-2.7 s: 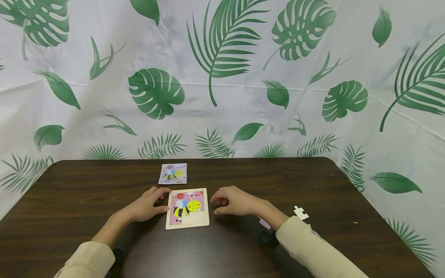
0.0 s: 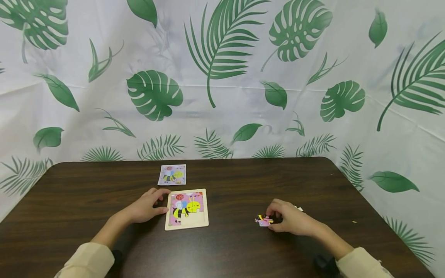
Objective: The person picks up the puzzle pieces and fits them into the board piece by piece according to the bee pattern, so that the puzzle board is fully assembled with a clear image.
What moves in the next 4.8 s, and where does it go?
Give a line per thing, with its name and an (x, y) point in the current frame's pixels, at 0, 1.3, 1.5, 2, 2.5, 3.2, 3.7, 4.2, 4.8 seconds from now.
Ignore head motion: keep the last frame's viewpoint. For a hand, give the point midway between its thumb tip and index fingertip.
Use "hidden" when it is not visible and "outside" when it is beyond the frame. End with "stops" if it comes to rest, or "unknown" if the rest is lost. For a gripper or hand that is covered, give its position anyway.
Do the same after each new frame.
pink puzzle piece with bee legs: (264, 221) (261, 221) (258, 221) (244, 219) (227, 217) (202, 218) (189, 221) stops
right hand: (270, 222) (267, 222) (264, 221) (251, 219) (234, 216) (209, 217) (197, 219) (195, 220) (192, 219)

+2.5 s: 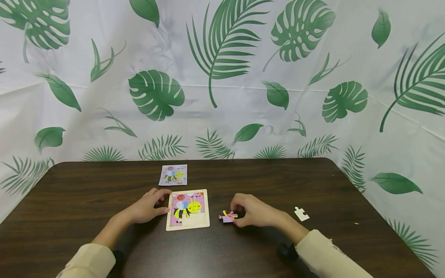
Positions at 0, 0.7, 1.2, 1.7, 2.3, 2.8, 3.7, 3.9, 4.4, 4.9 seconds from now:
pink puzzle piece with bee legs: (228, 217) (203, 217) (190, 221) stops
right hand: (235, 216) (210, 217) (198, 219) (196, 220) (194, 219) (190, 220) stops

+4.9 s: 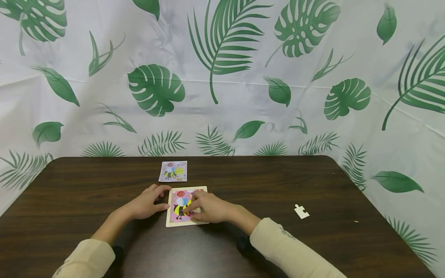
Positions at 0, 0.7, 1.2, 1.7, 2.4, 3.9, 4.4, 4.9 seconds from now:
pink and orange corner puzzle piece with cream back: (302, 212) (302, 212) (302, 212) (302, 212) hidden (301, 212) (299, 210) (293, 207)
right hand: (190, 217) (191, 216) (197, 216) (208, 212) (242, 203) (301, 212) (298, 210) (292, 208)

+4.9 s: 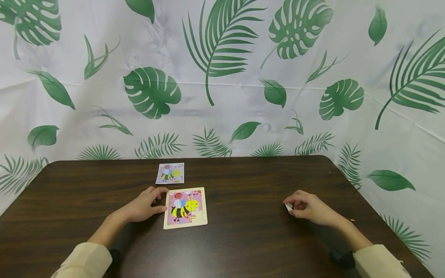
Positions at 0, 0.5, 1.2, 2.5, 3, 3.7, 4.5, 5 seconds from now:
pink and orange corner puzzle piece with cream back: (289, 207) (288, 205) (286, 207) (260, 207) (223, 209) (196, 216) stops
right hand: (289, 208) (290, 205) (293, 206) (264, 208) (229, 210) (203, 215) stops

